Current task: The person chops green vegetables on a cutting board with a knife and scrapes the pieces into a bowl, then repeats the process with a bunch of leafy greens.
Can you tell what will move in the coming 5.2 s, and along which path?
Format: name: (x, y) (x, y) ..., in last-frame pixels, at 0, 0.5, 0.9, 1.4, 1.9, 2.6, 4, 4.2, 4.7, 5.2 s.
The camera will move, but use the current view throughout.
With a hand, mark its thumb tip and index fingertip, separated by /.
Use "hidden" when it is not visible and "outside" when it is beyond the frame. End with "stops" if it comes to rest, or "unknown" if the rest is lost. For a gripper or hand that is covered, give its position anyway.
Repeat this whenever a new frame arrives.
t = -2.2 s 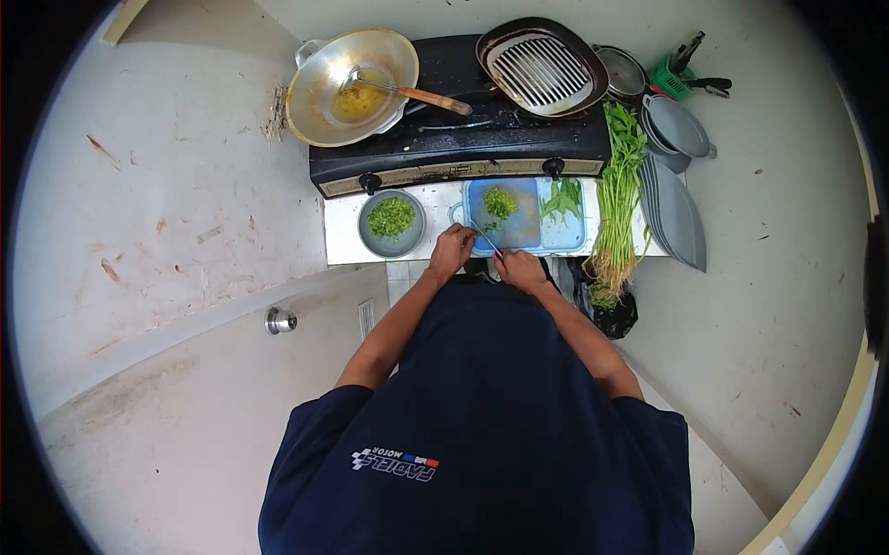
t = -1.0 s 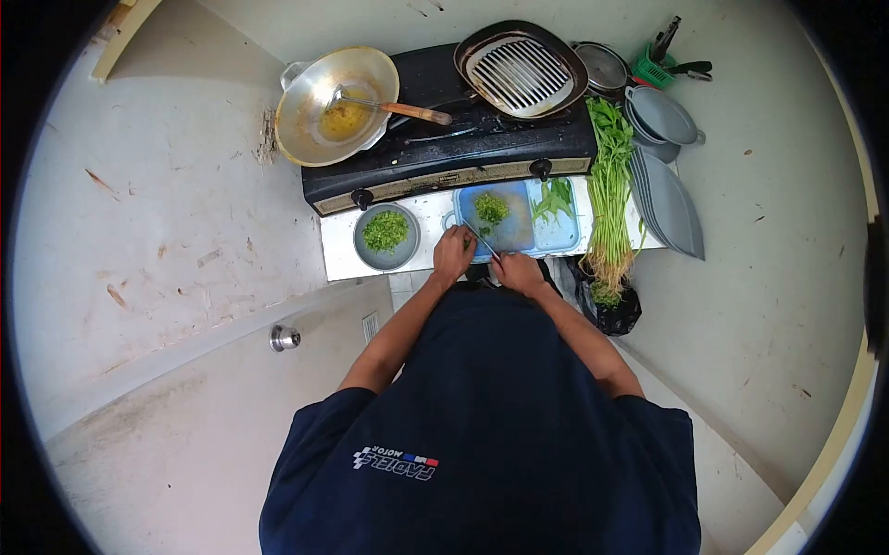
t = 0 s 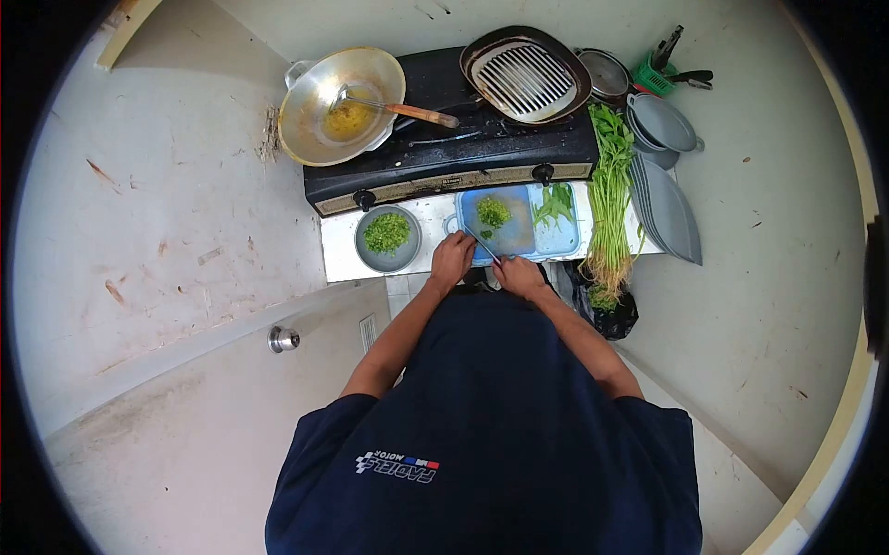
small red-handled kitchen knife: (488, 250) (489, 248) (487, 250) (487, 249) (485, 251) (485, 251) (499, 244) (506, 241) (498, 241) (500, 248)
right hand: (493, 265)/(505, 268) (495, 262)/(507, 265) (493, 267)/(505, 266) (493, 263)/(505, 265) (491, 267)/(503, 266) (493, 268)/(504, 266) (509, 259)/(518, 257) (517, 256)/(527, 256) (510, 255)/(523, 254) (515, 263)/(525, 261)

